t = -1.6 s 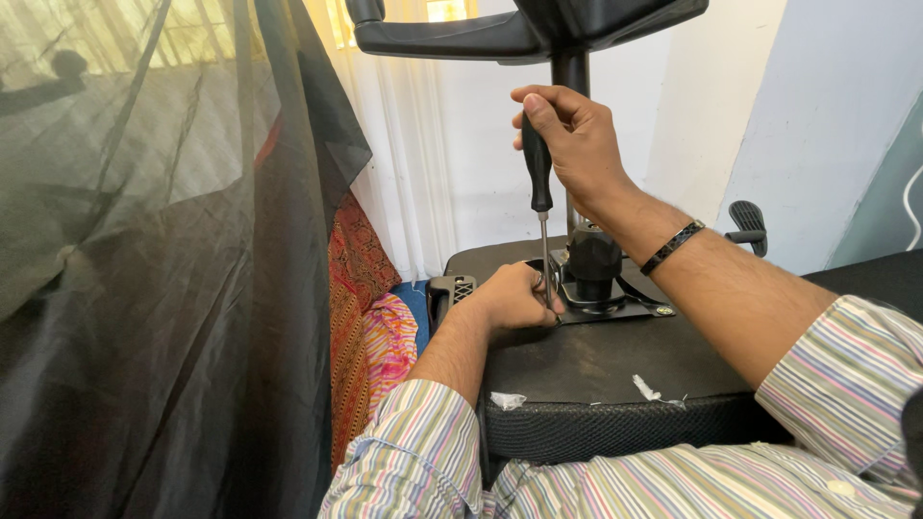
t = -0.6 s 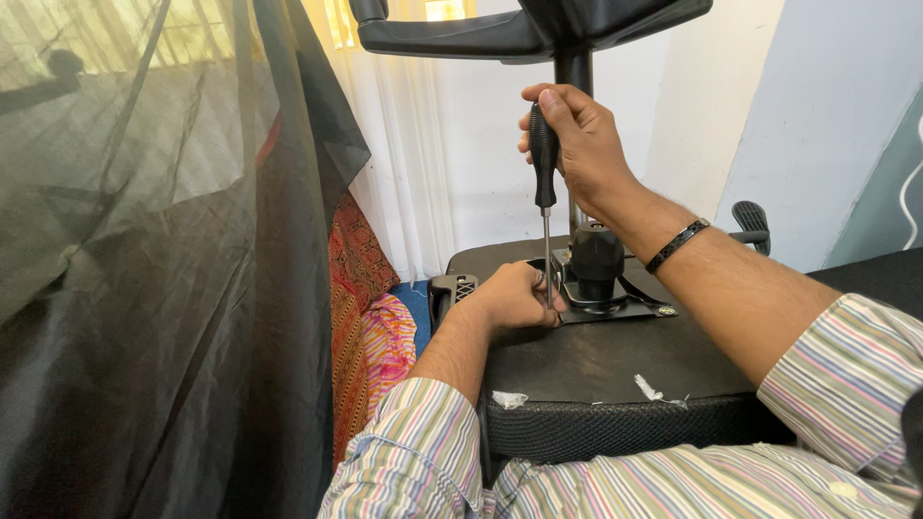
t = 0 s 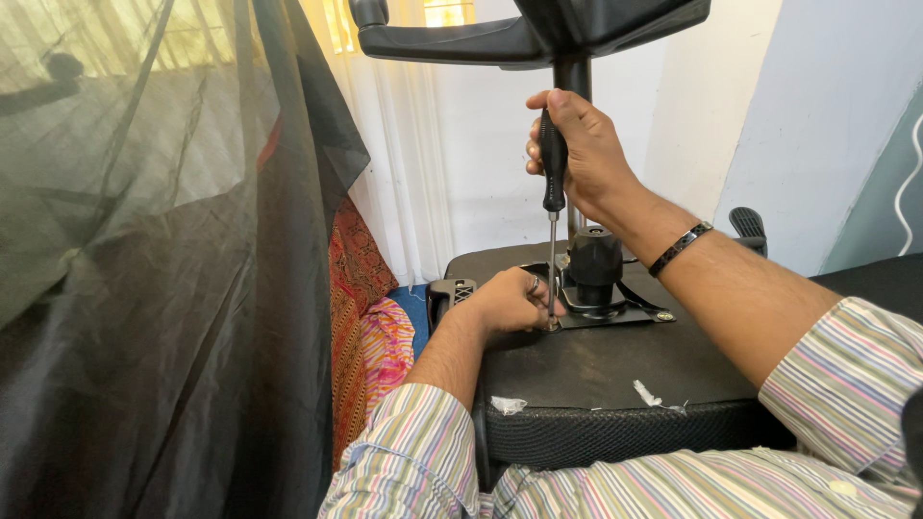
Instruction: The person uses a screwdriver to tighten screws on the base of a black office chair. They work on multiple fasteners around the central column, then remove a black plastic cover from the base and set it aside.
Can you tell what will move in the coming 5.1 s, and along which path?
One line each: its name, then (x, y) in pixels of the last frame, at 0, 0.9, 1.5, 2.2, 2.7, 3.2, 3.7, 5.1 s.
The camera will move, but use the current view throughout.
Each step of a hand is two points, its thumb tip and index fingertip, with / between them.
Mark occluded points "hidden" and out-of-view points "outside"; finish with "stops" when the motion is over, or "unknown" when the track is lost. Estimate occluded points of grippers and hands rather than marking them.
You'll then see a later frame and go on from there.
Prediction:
black-handled screwdriver: (554, 199) (551, 198) (548, 197) (550, 197) (557, 196) (549, 194) (597, 175) (557, 293)
left hand: (549, 324)/(558, 315) (558, 327)/(531, 314) (553, 320)/(554, 306) (544, 317)/(555, 311) (558, 321)/(560, 305) (557, 323)/(561, 305) (559, 323)/(558, 310) (539, 308)/(536, 314)
right hand: (558, 86)/(532, 103) (569, 92)/(542, 103) (552, 96)/(529, 101) (572, 90)/(534, 101) (571, 96)/(554, 102) (561, 99)/(535, 102) (620, 67)/(583, 79) (547, 328)/(560, 311)

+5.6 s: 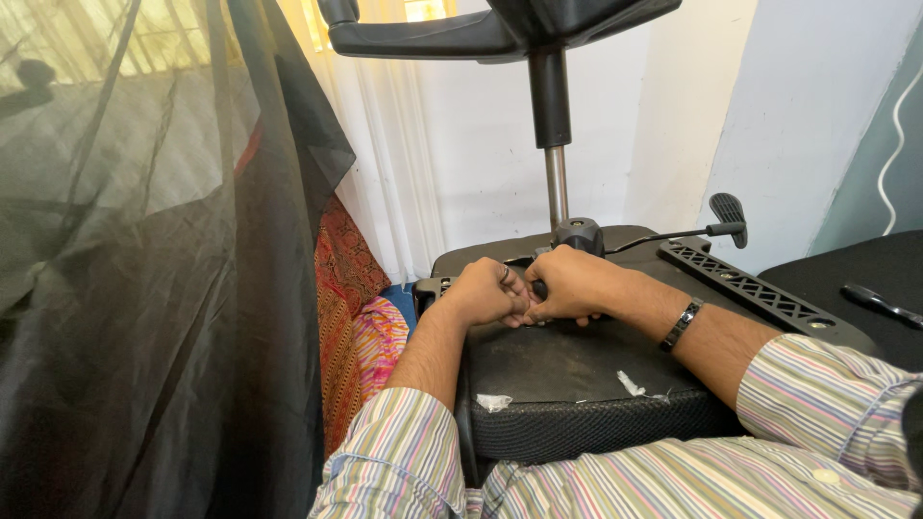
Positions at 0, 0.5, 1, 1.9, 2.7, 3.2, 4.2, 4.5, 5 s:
left hand: (522, 304)/(522, 306) (524, 304)/(528, 303) (523, 303)/(524, 299) (521, 298)/(526, 295) (522, 302)/(529, 287) (525, 309)/(526, 295) stops
right hand: (531, 320)/(547, 308) (534, 317)/(550, 308) (535, 317)/(547, 305) (533, 314)/(545, 301) (530, 304)/(535, 298) (532, 302)/(533, 294) stops

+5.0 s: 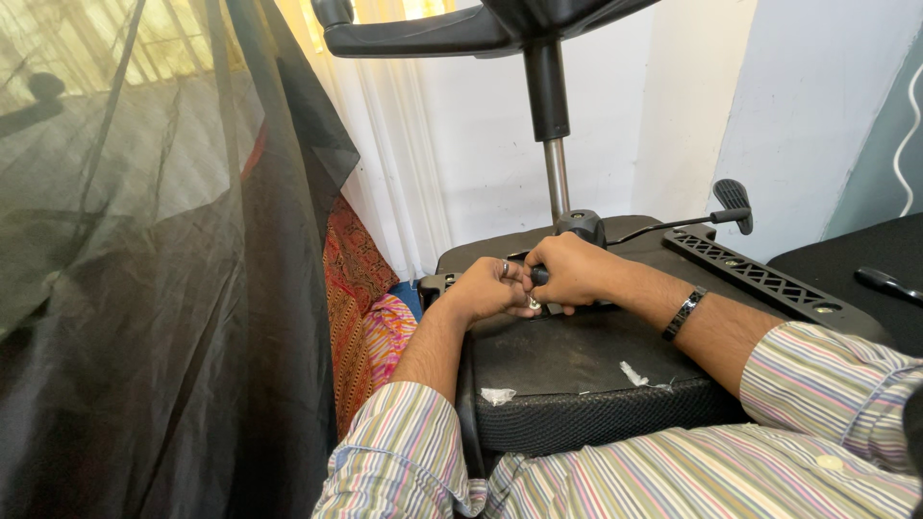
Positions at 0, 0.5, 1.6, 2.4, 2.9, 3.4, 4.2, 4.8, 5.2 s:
left hand: (524, 300)/(530, 292) (527, 301)/(530, 293) (520, 286)/(523, 277) (526, 289)/(535, 278) (527, 291)/(535, 280) (529, 297)/(533, 277) (523, 287)/(527, 273) (523, 276)/(525, 267) (522, 274)/(526, 267)

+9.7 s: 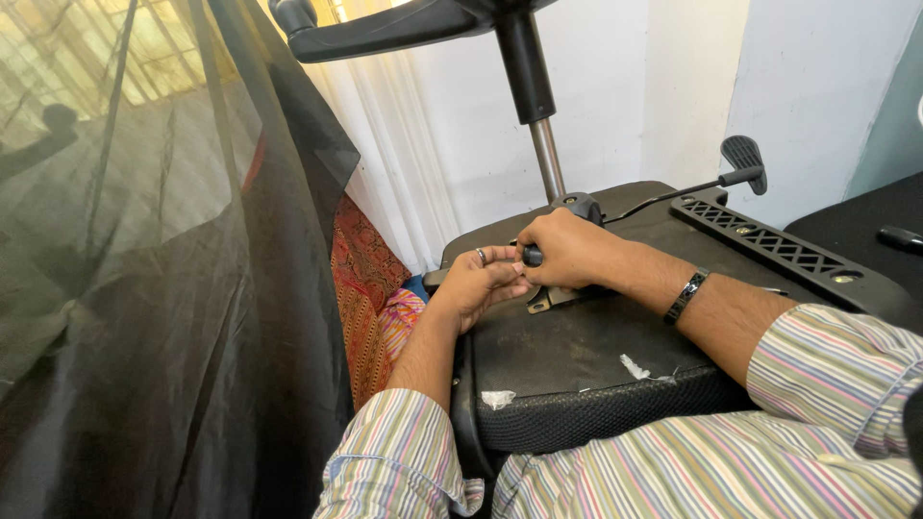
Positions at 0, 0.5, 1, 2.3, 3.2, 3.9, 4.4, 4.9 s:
black-handled screwdriver: (532, 257) (532, 255) (533, 254) (537, 228) (537, 228) (552, 209) (607, 136) (828, 49)
small metal screw: hidden hidden hidden (515, 235) (508, 235) (525, 219) (560, 160) (786, 54)
left hand: (518, 263)/(523, 255) (516, 262)/(522, 253) (519, 261)/(521, 253) (520, 230)/(525, 223) (511, 228)/(521, 218) (524, 216)/(527, 209) (560, 146)/(567, 149) (783, 140)/(783, 133)
right hand: (526, 273)/(528, 258) (523, 270)/(524, 252) (522, 272)/(524, 251) (523, 237)/(524, 226) (520, 238)/(521, 226) (537, 224)/(540, 210) (571, 164)/(586, 156) (783, 69)/(787, 58)

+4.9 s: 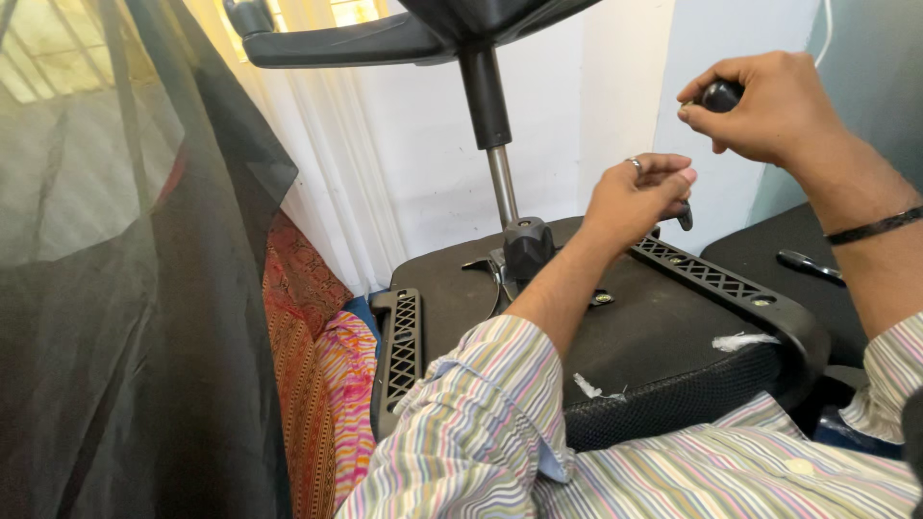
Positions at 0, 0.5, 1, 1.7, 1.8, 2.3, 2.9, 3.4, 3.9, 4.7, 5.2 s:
black-handled screwdriver: (720, 95) (774, 216) (785, 213) (799, 209) (804, 211) (687, 131) (593, 132) (552, 161) (538, 176) (526, 184) (531, 194)
small metal screw: (685, 105) (745, 220) (835, 281) (815, 282) (815, 282) (815, 282) hidden hidden hidden hidden hidden
left hand: (690, 172)/(690, 165) (777, 268)/(768, 241) (777, 277)/(767, 252) (741, 238)/(733, 215) (713, 205)/(711, 188) (598, 198)/(605, 195) (477, 166)/(483, 188) (531, 233)/(529, 230) (551, 256)/(551, 251) (549, 263)/(545, 255) (543, 256)/(544, 260)
right hand: (686, 111)/(688, 101) (752, 230)/(759, 222) (832, 297)/(832, 290) (788, 222)/(804, 206) (777, 191)/(791, 173) (706, 59)/(698, 62) (606, 62)/(607, 71) (543, 109)/(552, 96) (524, 134)/(534, 119) (523, 128)/(524, 143) (523, 134)/(522, 137)

